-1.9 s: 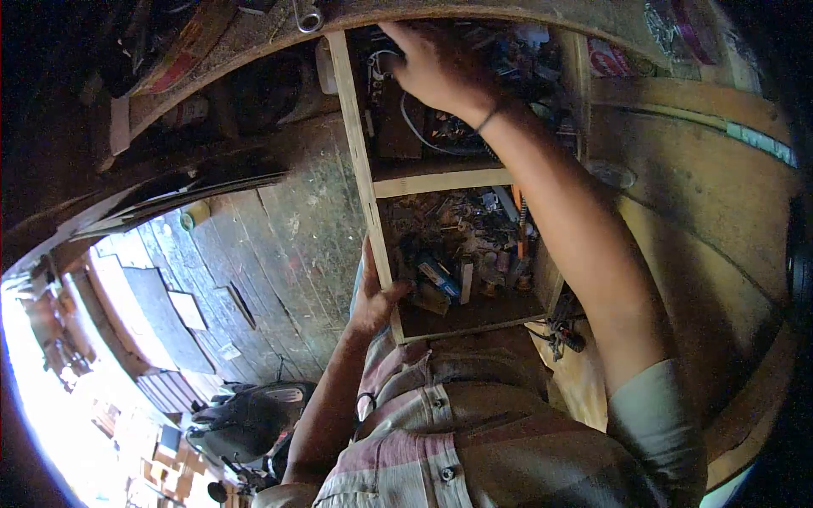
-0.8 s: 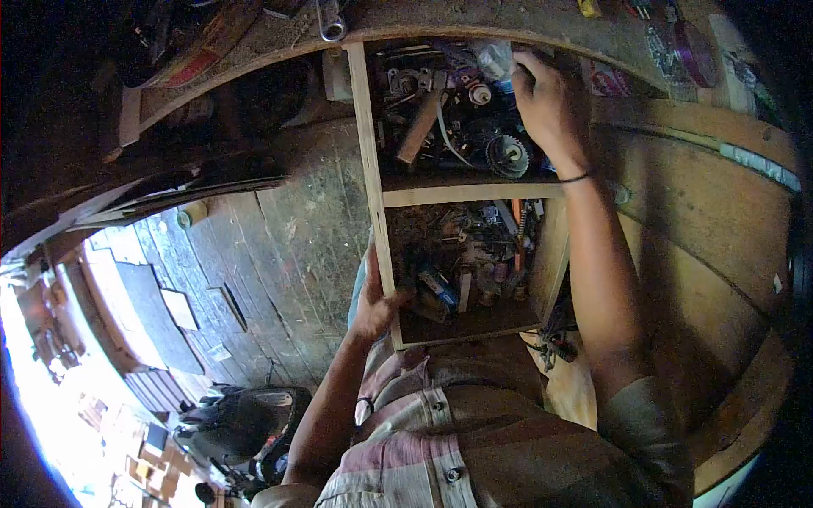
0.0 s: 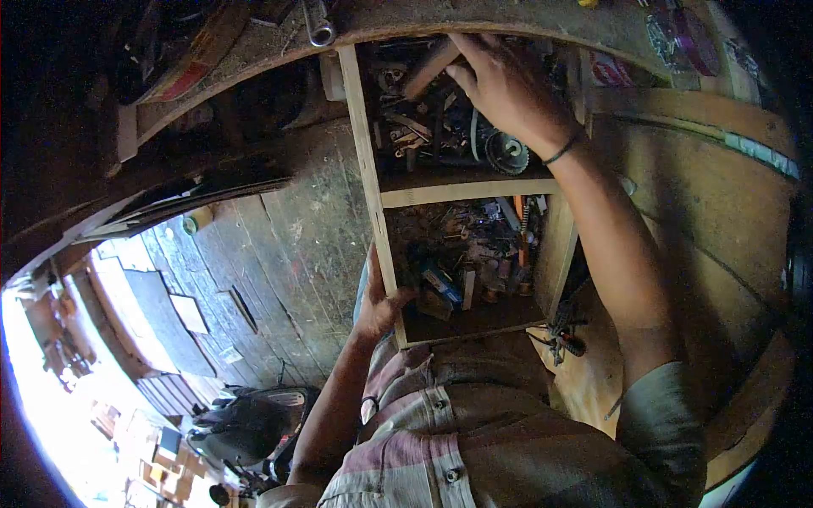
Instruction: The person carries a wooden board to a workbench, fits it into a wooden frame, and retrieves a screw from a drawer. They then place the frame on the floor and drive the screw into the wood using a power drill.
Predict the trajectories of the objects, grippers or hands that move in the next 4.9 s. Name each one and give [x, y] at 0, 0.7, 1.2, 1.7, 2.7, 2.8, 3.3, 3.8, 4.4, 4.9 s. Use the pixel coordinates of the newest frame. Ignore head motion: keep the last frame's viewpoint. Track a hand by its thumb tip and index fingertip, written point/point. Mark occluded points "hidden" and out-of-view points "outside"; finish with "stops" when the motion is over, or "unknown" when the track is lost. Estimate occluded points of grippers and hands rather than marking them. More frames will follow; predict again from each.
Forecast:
small brown wooden block: [429, 69] [439, 58] [445, 51] stops
round finned metal wheel: [507, 151] [507, 151] [507, 151] [552, 80] [387, 73] stops
metal motor part: hidden hidden hidden hidden [510, 119] [499, 121] [499, 85] [540, 59] [544, 83] [544, 83]
right hand: [458, 66]/[455, 35] [430, 97]/[408, 75] [470, 132]/[474, 87] [537, 90]/[541, 62] [525, 121]/[529, 82] [498, 136]/[493, 86] [491, 103]/[487, 54] [523, 89]/[526, 28] [410, 153]/[400, 108] [531, 116]/[529, 102]

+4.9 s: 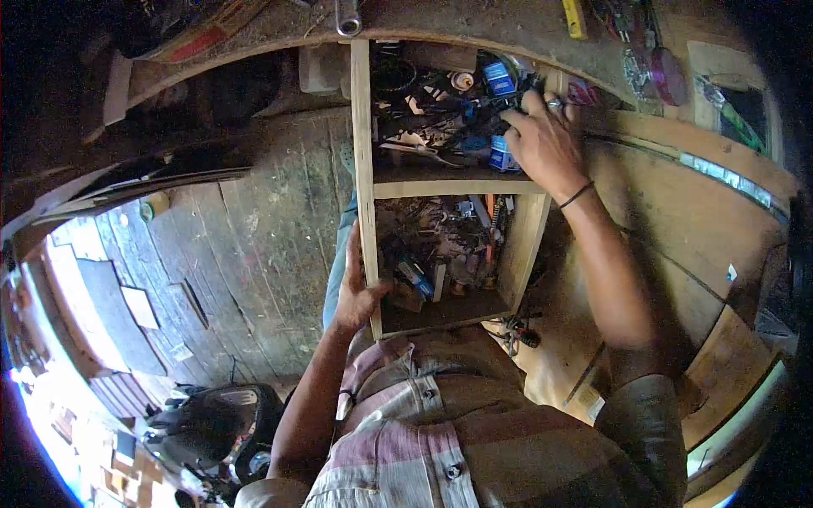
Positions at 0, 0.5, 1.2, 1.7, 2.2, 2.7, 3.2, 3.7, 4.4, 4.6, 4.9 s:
wooden two-compartment drawer: [460, 188] [460, 188] [455, 188] [459, 185] [450, 186] [450, 179] [460, 178] [457, 175] [478, 185] [483, 181] [485, 156]
driver bit with orange collar: hidden hidden hidden hidden hidden hidden hidden hidden hidden [519, 254] [551, 289]
small blue and white box: [504, 152] [508, 157] [482, 146] [510, 149] stops
orange utility knife: [490, 218] [490, 218] [490, 218] [490, 218] [490, 218] [490, 218] [486, 269] [476, 342] [524, 407] stops
left hand: [390, 285]/[359, 224] [389, 286]/[355, 222] [392, 286]/[361, 226] [393, 283]/[366, 232] [387, 281]/[362, 237] [389, 285]/[367, 238] [394, 269]/[377, 242] [391, 269]/[376, 242] [399, 281]/[392, 250] [397, 286]/[392, 250] [409, 263]/[394, 222]
right hand: [515, 127]/[514, 115] [535, 143]/[529, 127] [475, 160]/[491, 123] [383, 145]/[394, 117] [577, 139]/[578, 128] [490, 240]/[519, 208] [449, 287]/[453, 271] [435, 330]/[434, 318] [500, 241]/[499, 228] [516, 257]/[522, 247] [557, 293]/[552, 273]

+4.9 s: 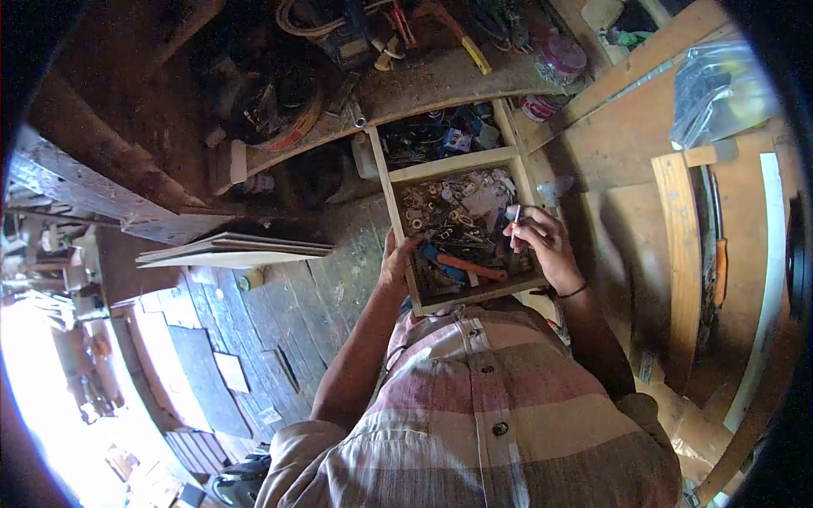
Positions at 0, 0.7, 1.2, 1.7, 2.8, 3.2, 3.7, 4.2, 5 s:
wooden two-compartment drawer: [451, 164] [449, 152] [440, 121] [436, 124] hidden hidden hidden hidden hidden
driver bit with orange collar: [514, 226] [532, 211] [533, 202] [498, 116] [174, 402] [144, 422] [135, 424] [104, 398] [92, 375]
left hand: [419, 240]/[412, 222] [420, 228]/[410, 214] [362, 204]/[377, 203] [361, 177]/[372, 182] [174, 411]/[175, 405] [145, 426]/[146, 420] [134, 427]/[134, 424] [101, 397]/[103, 396] [89, 373]/[91, 372]
right hand: [517, 225]/[512, 215] [536, 210]/[533, 213] [539, 190]/[534, 197] [519, 111]/[502, 109] [177, 404]/[174, 397] [143, 422]/[143, 420] [112, 402]/[115, 401] [90, 346]/[90, 342] [85, 313]/[84, 308]

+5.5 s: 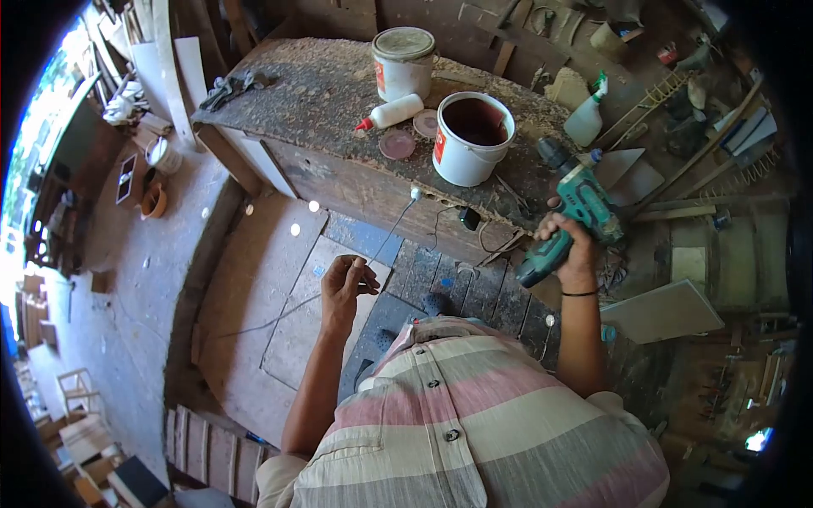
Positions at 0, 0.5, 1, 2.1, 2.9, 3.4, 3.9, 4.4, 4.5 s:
driver bit with orange collar: [365, 284] [368, 275] [344, 194] hidden hidden hidden [311, 235] [344, 242] [345, 247]
green cordless drill: [578, 210] [533, 209] [475, 224] [446, 275] [447, 266] [447, 303] [443, 309] [448, 301] [445, 301]
left hand: [360, 261]/[365, 265] [357, 252]/[369, 258] [304, 181]/[335, 183] [285, 190]/[318, 200] [305, 201]/[338, 210] [308, 222]/[346, 235] [327, 224]/[356, 235] [424, 248]/[419, 265] [427, 247]/[413, 263]
right hand: [560, 216]/[553, 202] [514, 229]/[509, 216] [453, 255]/[451, 251] [409, 301]/[422, 278] [417, 279]/[418, 229] [423, 290]/[427, 271] [427, 279]/[428, 262] [424, 271]/[433, 257] [421, 269]/[432, 255]

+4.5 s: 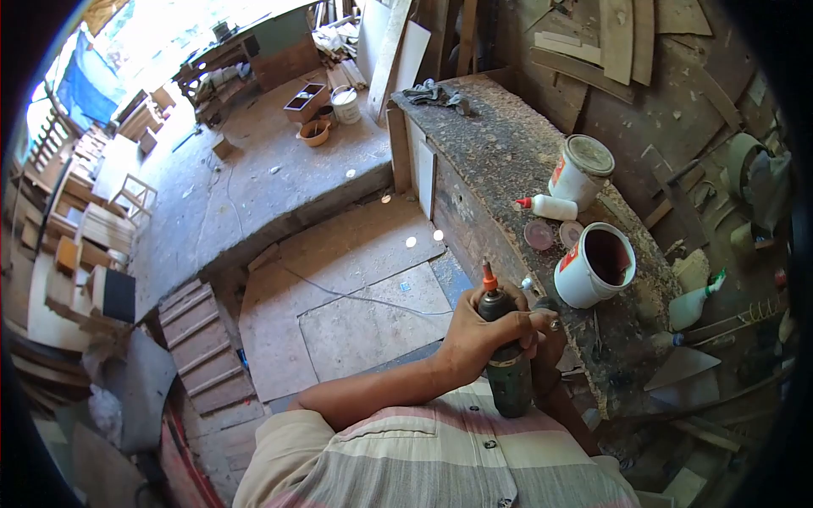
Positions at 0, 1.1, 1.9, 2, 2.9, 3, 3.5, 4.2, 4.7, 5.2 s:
driver bit with orange collar: [489, 278] [174, 226] [117, 190] [110, 186] [113, 118] [117, 116] hidden hidden [161, 108] [171, 101]
green cordless drill: [508, 363] [197, 237] [125, 184] [117, 179] [117, 114] [121, 112] [134, 106] [140, 97] [157, 110] [168, 106]
left hand: [535, 312]/[519, 317] [207, 235]/[219, 235] [126, 198]/[130, 196] [121, 191]/[122, 192] [119, 140]/[122, 143] [121, 141]/[122, 145] [130, 130]/[131, 132] [135, 111]/[137, 113] [169, 100]/[171, 99] [182, 92]/[185, 89]
right hand: [508, 332]/[523, 326] [225, 251]/[222, 242] [142, 194]/[141, 194] [134, 189]/[132, 189] [124, 121]/[125, 120] [128, 117]/[129, 117] [138, 112]/[140, 112] [139, 105]/[141, 106] [158, 119]/[161, 117] [170, 113]/[172, 112]

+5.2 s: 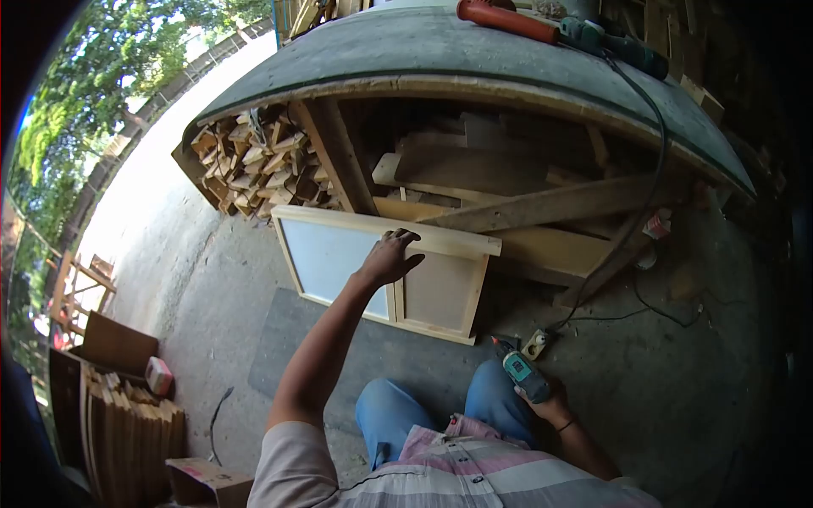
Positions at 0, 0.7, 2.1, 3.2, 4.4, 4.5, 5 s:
driver bit with orange collar: [494, 340] hidden [442, 146] [442, 146] [403, 162] [414, 186] [478, 323]
green cordless drill: [523, 373] [445, 161] [459, 176] [459, 176] [449, 181] [477, 219] [527, 335]
wooden frame with two panels: [381, 273] [380, 275] [370, 290] [372, 292] [379, 301] stops
left hand: [425, 262]/[419, 242] [429, 259]/[420, 230] [416, 321]/[407, 283] [414, 324]/[404, 288] [412, 309]/[417, 301] [413, 311]/[419, 301] [407, 320]/[418, 305]
right hand: [518, 390]/[524, 375] [465, 171]/[457, 145] [639, 182]/[642, 178] [562, 6]/[573, 2] [437, 207]/[438, 200] [449, 247]/[453, 240] [507, 359]/[512, 347]

